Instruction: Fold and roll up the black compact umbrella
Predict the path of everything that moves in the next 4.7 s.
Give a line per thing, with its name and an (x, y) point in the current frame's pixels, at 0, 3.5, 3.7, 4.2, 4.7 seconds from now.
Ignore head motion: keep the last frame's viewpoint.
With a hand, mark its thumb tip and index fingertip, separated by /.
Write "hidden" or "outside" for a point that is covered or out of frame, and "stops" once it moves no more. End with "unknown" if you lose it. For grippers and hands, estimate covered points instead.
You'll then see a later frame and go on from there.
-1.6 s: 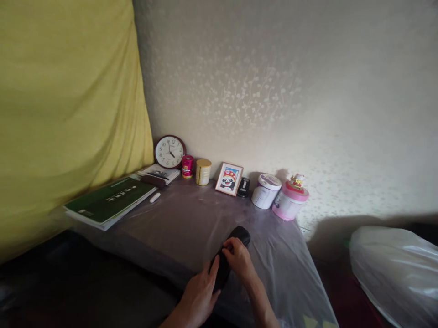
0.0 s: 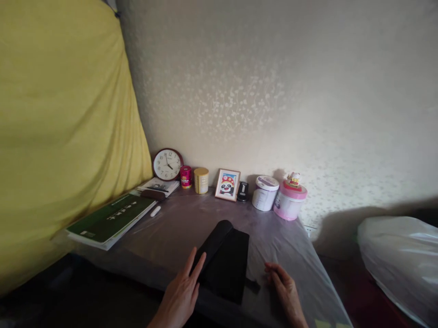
black compact umbrella: (220, 258) (249, 270) stops
left hand: (192, 282)/(203, 255) (226, 296)/(233, 270) (227, 298)/(235, 281) (231, 301)/(236, 276) (231, 289)/(242, 272)

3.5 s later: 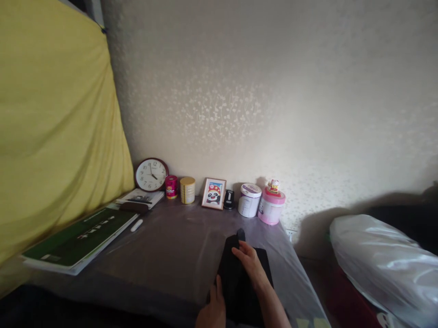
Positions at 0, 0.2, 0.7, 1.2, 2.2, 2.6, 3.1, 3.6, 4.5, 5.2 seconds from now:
left hand: (212, 309)/(219, 279) (214, 310)/(222, 291) (218, 312)/(222, 285) (218, 300)/(228, 281) (216, 305)/(228, 278) (216, 306)/(226, 279) (219, 316)/(223, 285) (220, 317)/(225, 286) (217, 298)/(227, 278) (215, 323)/(222, 278)

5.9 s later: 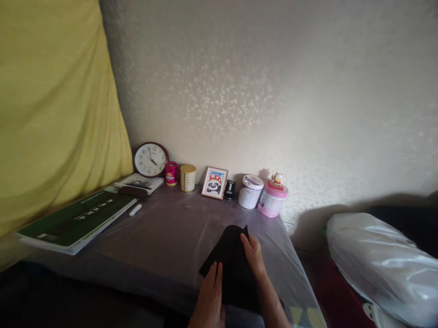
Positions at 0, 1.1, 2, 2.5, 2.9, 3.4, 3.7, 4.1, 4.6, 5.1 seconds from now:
left hand: (214, 314)/(219, 266) (223, 296)/(228, 267) (222, 302)/(223, 263) (214, 307)/(220, 261) (211, 302)/(217, 258) (213, 303)/(217, 259) (212, 307)/(217, 260) (214, 308)/(217, 262) (210, 296)/(215, 271) (209, 298)/(224, 265)
right hand: (242, 234)/(239, 239) (220, 242)/(215, 245) (234, 229)/(231, 225) (256, 244)/(253, 240) (259, 249)/(255, 254) (260, 248)/(258, 255) (250, 233)/(246, 239) (233, 227)/(230, 231) (223, 235)/(220, 240) (223, 245)/(217, 244)

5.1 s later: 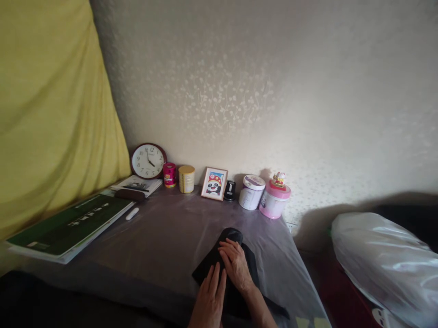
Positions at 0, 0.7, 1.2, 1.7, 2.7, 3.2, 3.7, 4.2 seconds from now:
left hand: (210, 308)/(225, 272) (210, 320)/(222, 268) (210, 318)/(223, 270) (210, 318)/(223, 269) (205, 306)/(215, 262) (204, 312)/(219, 267) (205, 316)/(216, 274) (203, 310)/(212, 276)
right hand: (223, 251)/(217, 249) (260, 235)/(254, 238) unknown

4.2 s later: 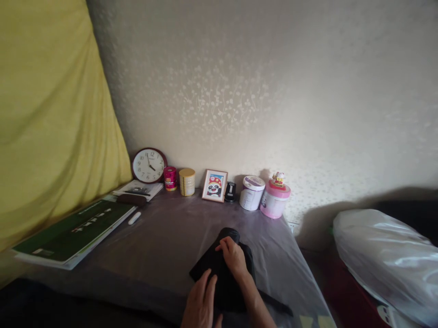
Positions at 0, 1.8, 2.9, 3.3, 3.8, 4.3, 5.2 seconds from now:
black compact umbrella: (224, 269) (228, 264) (237, 271) stops
left hand: (207, 312)/(215, 277) (199, 291)/(208, 265) (214, 314)/(215, 270) (216, 317)/(217, 270) (216, 322)/(220, 274) (213, 315)/(215, 283) (223, 314)/(227, 274)
right hand: (223, 241)/(219, 245) (266, 258)/(258, 256) (260, 264)/(254, 266) (259, 257)/(260, 254) (234, 242)/(234, 239) (227, 249)/(223, 251) (225, 250)/(219, 254)

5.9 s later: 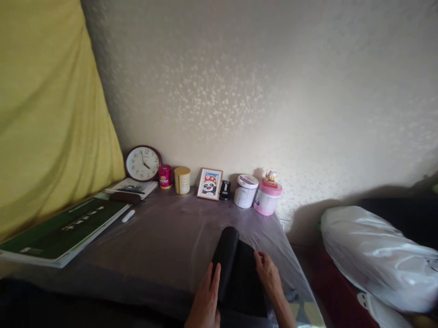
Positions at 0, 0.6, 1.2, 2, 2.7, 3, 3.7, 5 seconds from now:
black compact umbrella: (231, 269) (230, 268) (227, 265) (225, 265) (225, 265) (227, 266) (227, 265) (219, 264)
left hand: (209, 316)/(218, 266) (209, 316)/(217, 266) (208, 316)/(216, 271) (215, 301)/(223, 268) (207, 309)/(217, 266) (206, 313)/(216, 264) (208, 311)/(216, 264) (207, 312)/(209, 272)
right hand: (256, 256)/(256, 254) (245, 247)/(243, 249) (224, 241)/(226, 237) (215, 248)/(212, 257) (220, 235)/(214, 238) (243, 233)/(241, 230) (241, 247)/(239, 247) (213, 247)/(211, 257)

